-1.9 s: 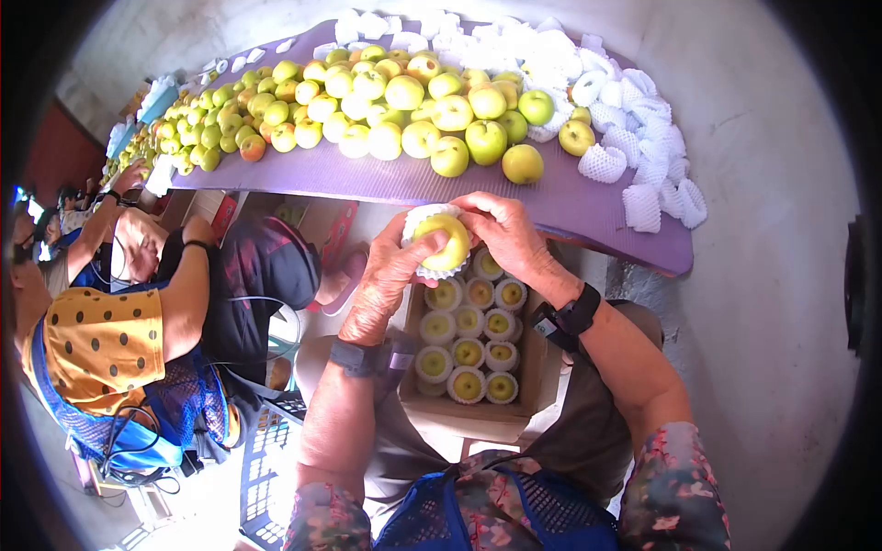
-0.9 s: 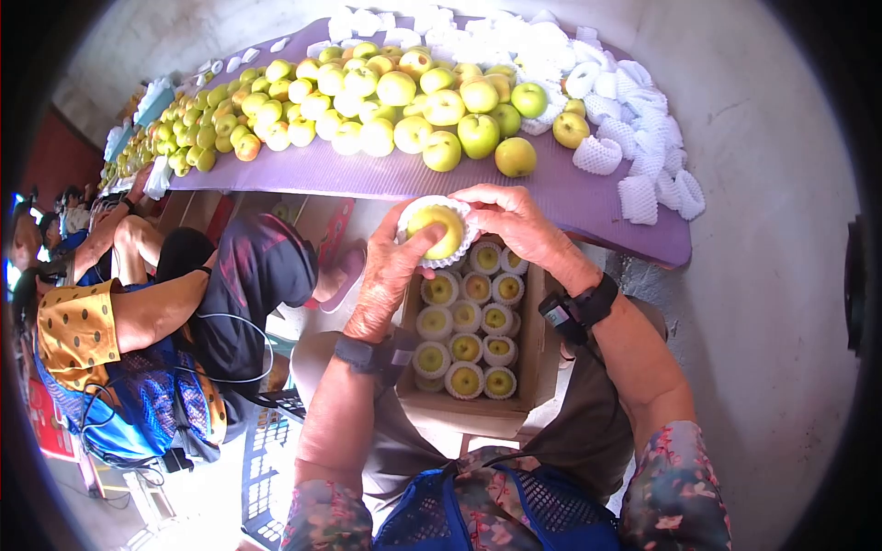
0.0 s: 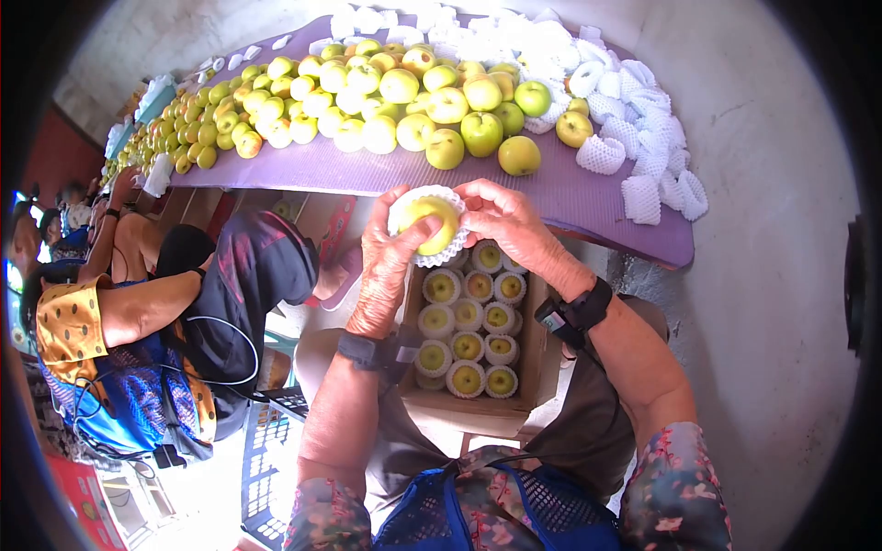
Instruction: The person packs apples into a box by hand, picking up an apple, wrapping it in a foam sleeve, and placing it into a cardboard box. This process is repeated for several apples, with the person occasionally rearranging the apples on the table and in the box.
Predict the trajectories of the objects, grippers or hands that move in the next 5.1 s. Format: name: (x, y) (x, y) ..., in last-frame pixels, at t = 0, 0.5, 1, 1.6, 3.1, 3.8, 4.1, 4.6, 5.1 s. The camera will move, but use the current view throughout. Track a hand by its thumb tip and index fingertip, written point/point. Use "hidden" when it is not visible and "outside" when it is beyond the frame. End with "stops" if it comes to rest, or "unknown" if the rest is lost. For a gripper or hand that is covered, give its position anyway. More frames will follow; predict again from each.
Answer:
yellow-green apple in white foam sleeve: (430, 225) (429, 219) (438, 234) (435, 222) (488, 293) (494, 311) (487, 334) (504, 314) (489, 321)
left hand: (435, 221)/(411, 187) (434, 209)/(414, 186) (444, 226)/(435, 204) (371, 189)/(437, 187) (489, 247)/(498, 258) (439, 285)/(434, 286) (460, 296)/(450, 301) (448, 334)/(440, 329) (463, 398)/(471, 361)
right hand: (459, 217)/(450, 199) (466, 218)/(455, 204) (452, 280)/(437, 181) (425, 263)/(435, 166) (491, 300)/(473, 259) (502, 320)/(477, 290) (491, 344)/(469, 314) (505, 319)/(497, 298) (488, 326)/(485, 306)

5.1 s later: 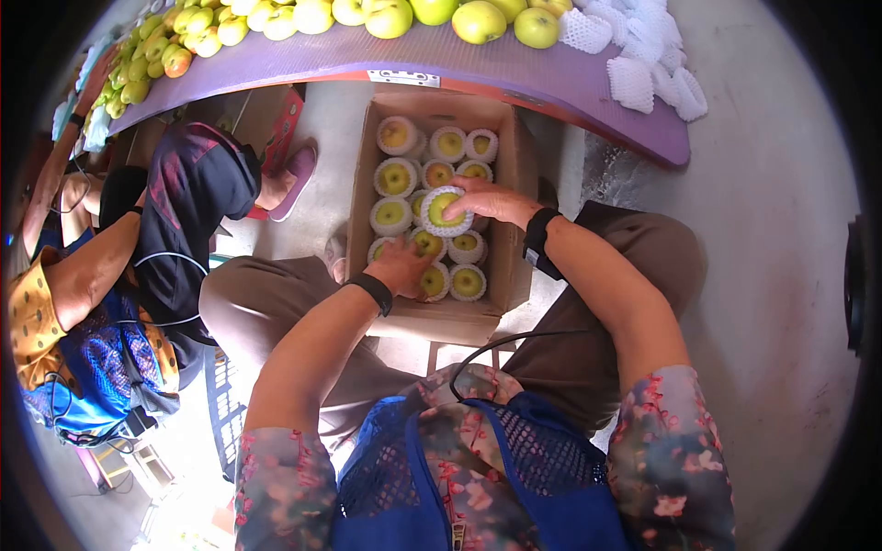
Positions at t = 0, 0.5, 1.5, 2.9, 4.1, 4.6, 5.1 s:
yellow-green apple in white foam sleeve: (446, 211) (427, 236) (422, 241) (427, 240) (430, 137) stops
left hand: (422, 299)/(430, 256) (422, 302)/(425, 267) (421, 302)/(422, 264) (415, 298)/(424, 263) (437, 263)/(445, 229) (429, 254)/(428, 228) (429, 256)/(433, 228)
right hand: (444, 217)/(441, 194) (424, 240)/(434, 218) (421, 249)/(421, 221) (427, 246)/(426, 222) (428, 137)/(441, 131) (426, 138)/(441, 138) (428, 134)/(447, 122)

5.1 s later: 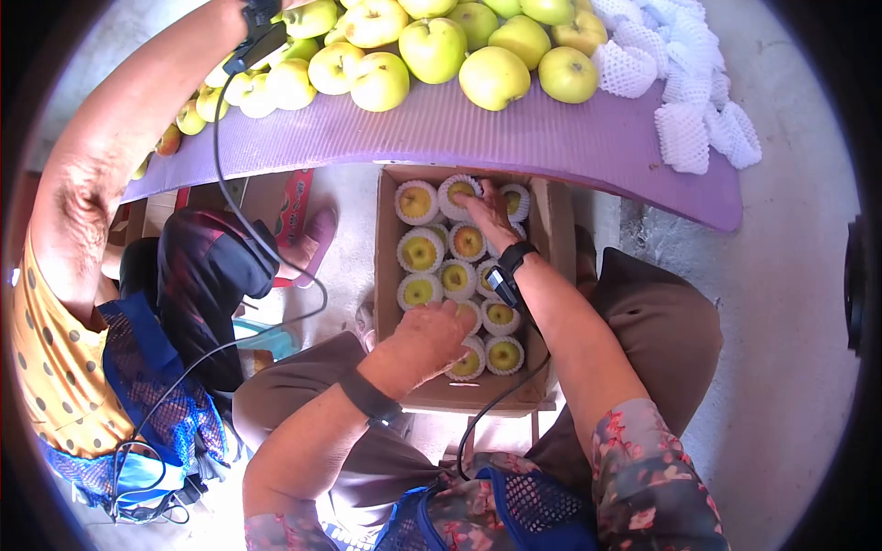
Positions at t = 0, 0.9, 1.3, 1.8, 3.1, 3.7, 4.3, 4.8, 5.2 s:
yellow-green apple in white foam sleeve: (460, 197) (456, 195) (457, 194) (459, 197) (465, 216) stops
yellow apple with red blush: (495, 77) (495, 77) (495, 77) (495, 77) (495, 77) (506, 60) (422, 190) (442, 221) (425, 203)
left hand: (460, 351)/(463, 321) (460, 354)/(465, 321) (461, 351)/(463, 319) (461, 352)/(463, 320) (441, 292)/(416, 277) (446, 274)/(433, 247) (376, 201)/(410, 141) (450, 234)/(437, 172) (439, 255)/(403, 144)
right hand: (453, 196)/(474, 176) (446, 210)/(465, 172) (446, 214)/(468, 172) (458, 221)/(480, 177) (431, 226)/(428, 190) (469, 100)/(472, 50) (412, 230)/(381, 110) (685, 128)/(713, 117) (674, 137)/(695, 117)

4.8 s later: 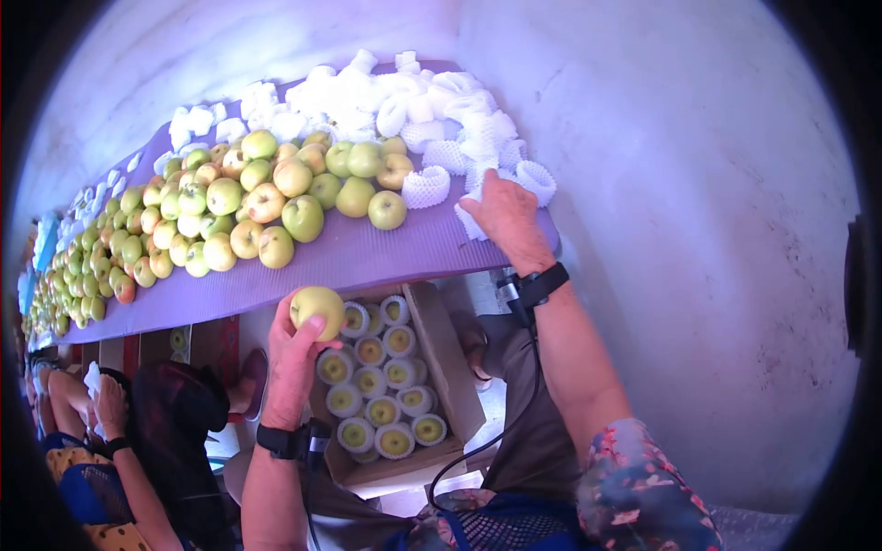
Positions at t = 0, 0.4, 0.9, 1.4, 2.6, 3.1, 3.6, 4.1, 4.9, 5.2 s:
yellow apple with red blush: (317, 313) (316, 297) (326, 302) (327, 299) (326, 295) (337, 299) (358, 303) (346, 304) (334, 296) (319, 291)
white foam net sleeve: (475, 216) (471, 221) (451, 211) (379, 223) (309, 257) (322, 260) (326, 273) (320, 275) (320, 281) (303, 279)
left hand: (317, 313)/(312, 289) (313, 323)/(290, 274) (320, 322)/(300, 284) (295, 310)/(307, 290) (286, 319)/(295, 288) (314, 328)/(303, 285) (338, 352)/(303, 285) (334, 351)/(304, 291) (328, 329)/(281, 286) (314, 321)/(263, 286)
right hand: (468, 204)/(490, 185) (463, 215)/(478, 192) (452, 212)/(454, 189) (395, 239)/(394, 224) (330, 282)/(308, 267) (326, 267)/(323, 248) (309, 291)/(310, 272) (317, 282)/(309, 272) (345, 285)/(336, 271) (324, 294)/(322, 272)

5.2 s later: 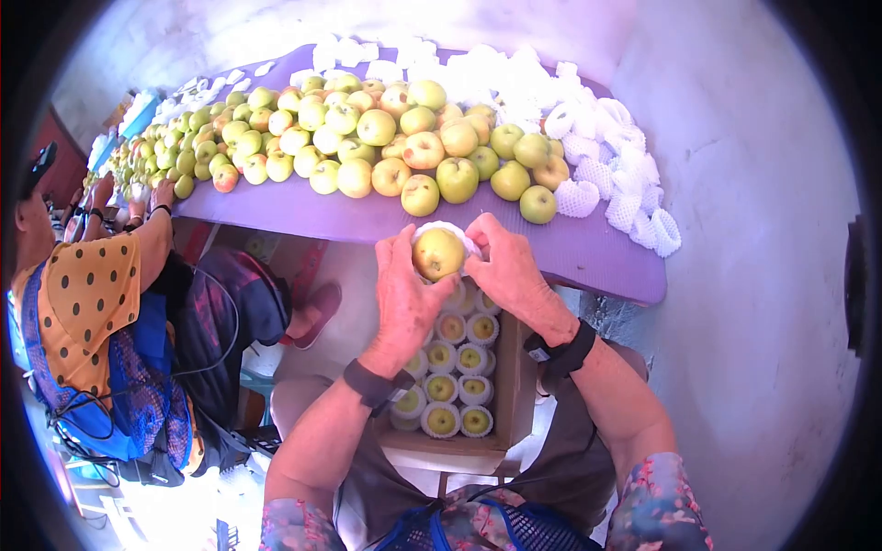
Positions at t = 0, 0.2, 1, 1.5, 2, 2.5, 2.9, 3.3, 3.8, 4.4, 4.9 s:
yellow apple with red blush: (438, 253) (430, 245) (447, 243) (449, 252) (454, 258) (449, 273) (439, 265) (433, 266) (434, 262) (428, 252) (430, 259)
white foam net sleeve: (445, 236) (434, 231) (449, 229) (443, 250) (447, 256) (449, 273) (439, 265) (433, 266) (437, 262) (429, 252) (431, 260)
left hand: (447, 278)/(410, 226) (445, 268)/(403, 225) (448, 274)/(415, 229) (417, 246)/(422, 243) (423, 252)/(418, 243) (453, 277)/(446, 243) (429, 256)/(435, 230) (424, 257)/(430, 231) (430, 260)/(425, 233) (419, 244)/(420, 223) (422, 244)/(426, 235)
right hand: (469, 257)/(474, 236) (451, 260)/(459, 233) (454, 255)/(455, 208) (461, 254)/(456, 214) (465, 261)/(459, 220) (461, 273)/(457, 225) (474, 247)/(462, 228) (467, 249)/(453, 240) (471, 248)/(459, 238) (462, 259)/(454, 226) (469, 288)/(468, 206)

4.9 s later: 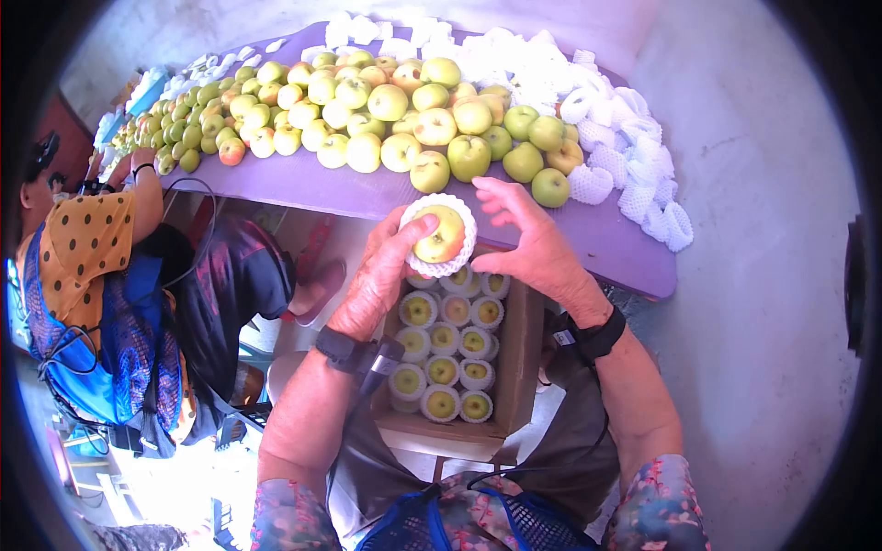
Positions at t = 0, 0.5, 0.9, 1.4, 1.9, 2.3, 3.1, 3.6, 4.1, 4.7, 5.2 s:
yellow apple with red blush: (437, 234) (445, 243) (434, 226) (436, 257) (441, 258) (475, 306) (491, 283) (484, 276) stops
white foam net sleeve: (438, 236) (445, 244) (434, 229) (436, 257) (441, 260) (475, 308) (491, 283) (484, 276) stops
left hand: (430, 217)/(434, 210) (439, 222)/(442, 211) (384, 192)/(434, 195) (421, 216)/(440, 234) (421, 213)/(446, 237) (412, 255)/(407, 259) (443, 305)/(458, 281) (442, 299)/(451, 280) stops
right hand: (477, 266)/(479, 181) (435, 272)/(435, 194) (418, 268)/(430, 174) (447, 261)/(441, 232) (451, 269)/(441, 237) (478, 314)/(474, 303) (489, 286)/(494, 282) (485, 280)/(491, 276) (485, 281)/(496, 277) (473, 290)/(491, 260) (483, 286)/(480, 263)

